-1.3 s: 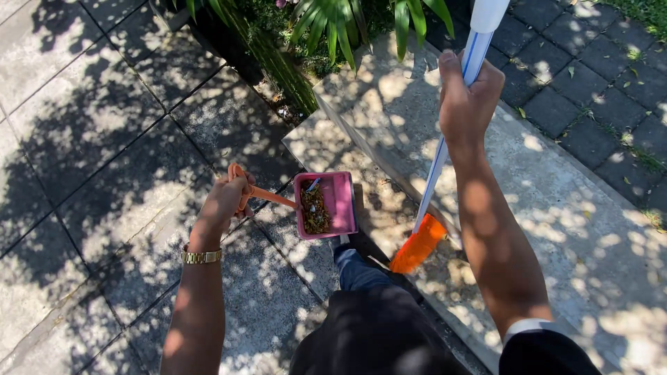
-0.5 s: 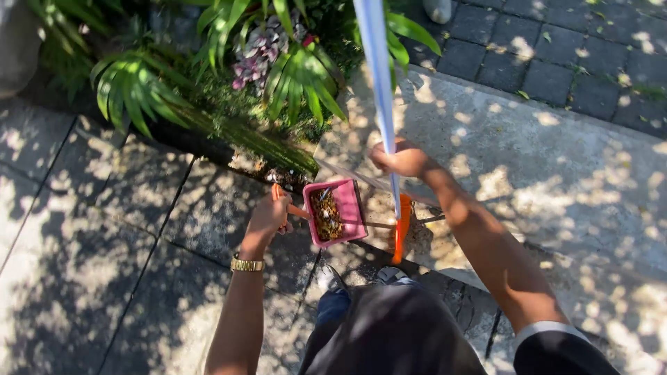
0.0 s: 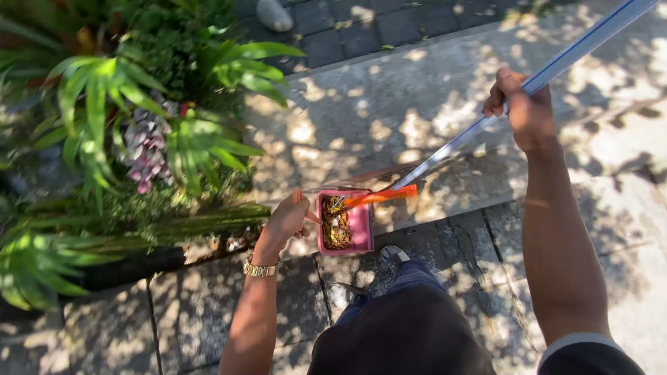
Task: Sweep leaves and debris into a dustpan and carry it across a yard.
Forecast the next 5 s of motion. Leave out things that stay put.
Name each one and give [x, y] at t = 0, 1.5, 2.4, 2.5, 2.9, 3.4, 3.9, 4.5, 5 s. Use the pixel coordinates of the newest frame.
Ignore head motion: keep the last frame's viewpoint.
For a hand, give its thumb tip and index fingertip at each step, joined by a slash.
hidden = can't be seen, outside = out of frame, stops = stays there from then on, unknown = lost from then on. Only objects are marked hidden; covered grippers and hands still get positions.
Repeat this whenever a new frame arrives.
pink dustpan with orange handle: [343, 221] [438, 180] [260, 250] [246, 256] [205, 273] [184, 262] [176, 269] stops
orange broom with blue handle: [474, 130] [542, 198] [351, 251] [350, 252] [374, 258] [398, 244] [354, 241] [310, 255] [277, 282]
left hand: [305, 198]/[312, 201] [380, 163]/[382, 173] [177, 249]/[186, 248] [157, 262]/[167, 260] [109, 281]/[119, 279] [84, 259]/[97, 258] [109, 248]/[119, 258] [125, 247]/[138, 248] [131, 243]/[142, 247]
right hand: [498, 72]/[498, 92] [535, 201]/[535, 199] [361, 258]/[367, 256] [365, 262]/[370, 260] [378, 271]/[390, 274] [400, 260]/[406, 264] [350, 253]/[357, 257] [304, 276]/[313, 279] [280, 304]/[293, 302]

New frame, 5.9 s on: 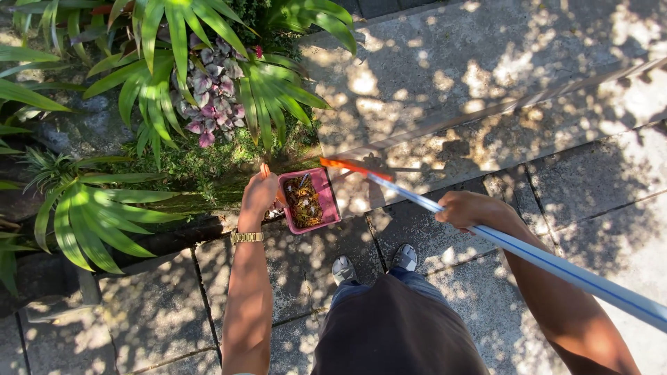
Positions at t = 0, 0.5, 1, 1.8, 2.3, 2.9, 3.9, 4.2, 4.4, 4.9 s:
pink dustpan with orange handle: [307, 200] [317, 201] [363, 200] [575, 62] outside outside outside outside outside outside
orange broom with blue handle: [429, 205] [410, 212] [514, 170] outside outside outside outside outside outside outside
left hand: [270, 175]/[276, 186] [268, 176]/[273, 184] [261, 176]/[268, 183] outside outside outside outside outside outside outside
right hand: [438, 217]/[445, 215] [420, 220]/[425, 225] [526, 177]/[530, 183] [666, 169]/[662, 184] outside outside outside outside outside outside

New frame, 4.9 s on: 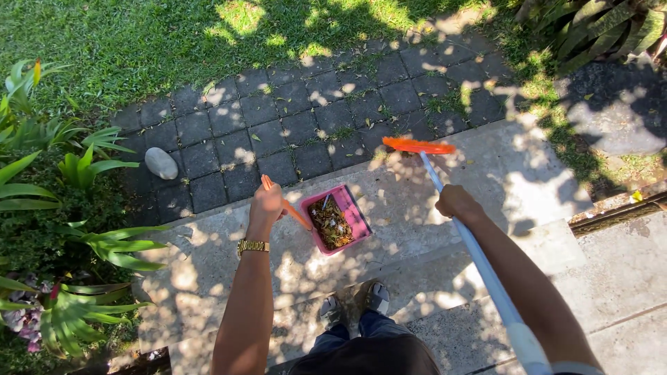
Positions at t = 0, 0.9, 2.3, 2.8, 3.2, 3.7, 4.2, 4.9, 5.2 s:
pink dustpan with orange handle: [335, 220] [340, 215] [317, 228] [299, 237] [291, 241] [279, 250] [237, 250] [180, 249] [176, 245]
orange broom with blue handle: [438, 183] [482, 193] [452, 230] [411, 255] [401, 248] [397, 280] [373, 214] [280, 200] [277, 179]
left hand: [274, 186]/[277, 188] [286, 185]/[286, 188] [259, 185]/[266, 196] [266, 194]/[270, 205] [269, 196]/[271, 208] [257, 201]/[257, 206] [158, 253]/[166, 262] [129, 276]/[135, 274] [133, 274]/[133, 274]
right hand: [443, 206]/[446, 205] [468, 210]/[472, 211] [460, 252]/[465, 259] [421, 262]/[423, 264] [409, 265]/[417, 267] [406, 290]/[408, 282] [378, 222]/[387, 231] [286, 207]/[294, 205] [284, 185]/[295, 189]

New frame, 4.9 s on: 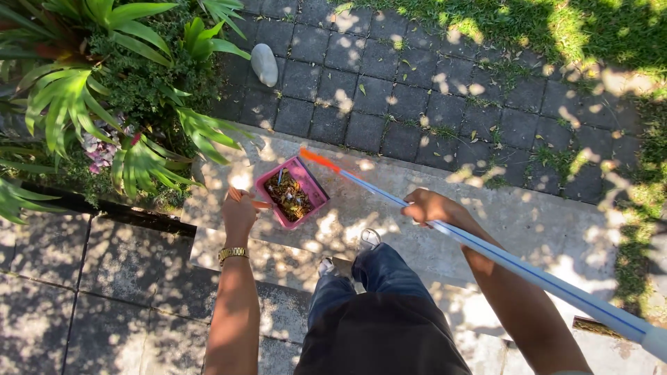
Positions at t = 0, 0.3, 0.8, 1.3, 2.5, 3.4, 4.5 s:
pink dustpan with orange handle: [292, 193] [290, 188] [271, 181] [255, 177] [346, 163] [337, 159] [302, 142]
orange broom with blue handle: [398, 202] [403, 180] [358, 188] [342, 159] [476, 262] [455, 223] [414, 197]
left hand: [246, 196]/[249, 195] [250, 195]/[248, 194] [240, 184]/[244, 189] [203, 175]/[213, 185] [319, 143]/[322, 153] [282, 135]/[279, 147] [281, 121]/[282, 137]
right hand: [403, 214]/[405, 212] [407, 190]/[413, 197] [369, 206]/[369, 206] [353, 182]/[355, 180] [467, 279]/[468, 282] [450, 248]/[460, 248] [415, 219]/[420, 222]

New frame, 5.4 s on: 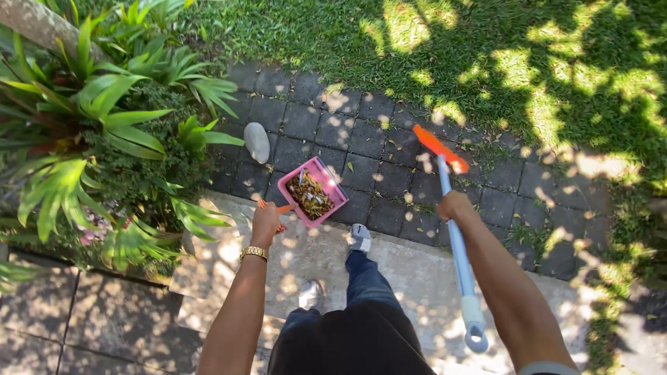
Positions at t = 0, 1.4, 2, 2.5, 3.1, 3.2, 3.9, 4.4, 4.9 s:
pink dustpan with orange handle: [312, 192] [316, 183] [292, 183] [269, 186] [270, 170] [271, 171] [255, 191] [234, 220] [215, 245]
orange broom with blue handle: [446, 187] [400, 163] [388, 154] [350, 164] [342, 114] [348, 113] [332, 136] [320, 115] [280, 195]
left hand: [272, 204]/[279, 211] [272, 195]/[275, 206] [234, 207]/[245, 216] [236, 197]/[238, 198] [231, 209]/[243, 216] [232, 208]/[246, 217] [225, 232]/[239, 238] [186, 271]/[206, 276] [173, 278]/[193, 282]
right hand: [446, 211]/[449, 209] [407, 183]/[409, 180] [394, 167]/[400, 164] [358, 171]/[370, 173] [360, 122]/[360, 122] [361, 117]/[366, 117] [344, 132]/[348, 129] [339, 130]/[342, 127] [292, 200]/[302, 194]

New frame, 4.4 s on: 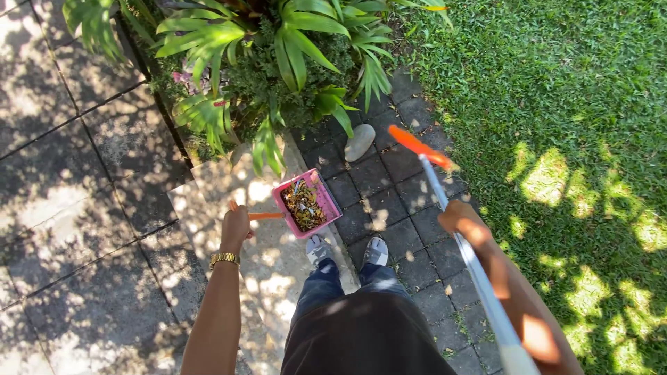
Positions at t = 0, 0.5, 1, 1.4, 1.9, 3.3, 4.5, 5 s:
pink dustpan with orange handle: [306, 203] [276, 206] [252, 205] [247, 204] [248, 201] [266, 199] [263, 203] [267, 210]
orange broom with blue handle: [442, 199] [358, 227] [323, 172] [322, 181] [331, 177] [351, 154] [355, 180] [346, 191]
left hand: [241, 205]/[248, 220] [228, 198]/[235, 213] [208, 214]/[222, 227] [213, 205]/[224, 214] [221, 201]/[232, 215] [239, 211]/[237, 213] [233, 218]/[241, 218] [245, 226]/[245, 232]
right hand: [443, 225]/[446, 224] [364, 242]/[374, 244] [328, 192]/[332, 185] [334, 196]/[340, 191] [350, 199]/[354, 191] [367, 173]/[368, 165] [360, 190]/[364, 185] [363, 203]/[364, 200]

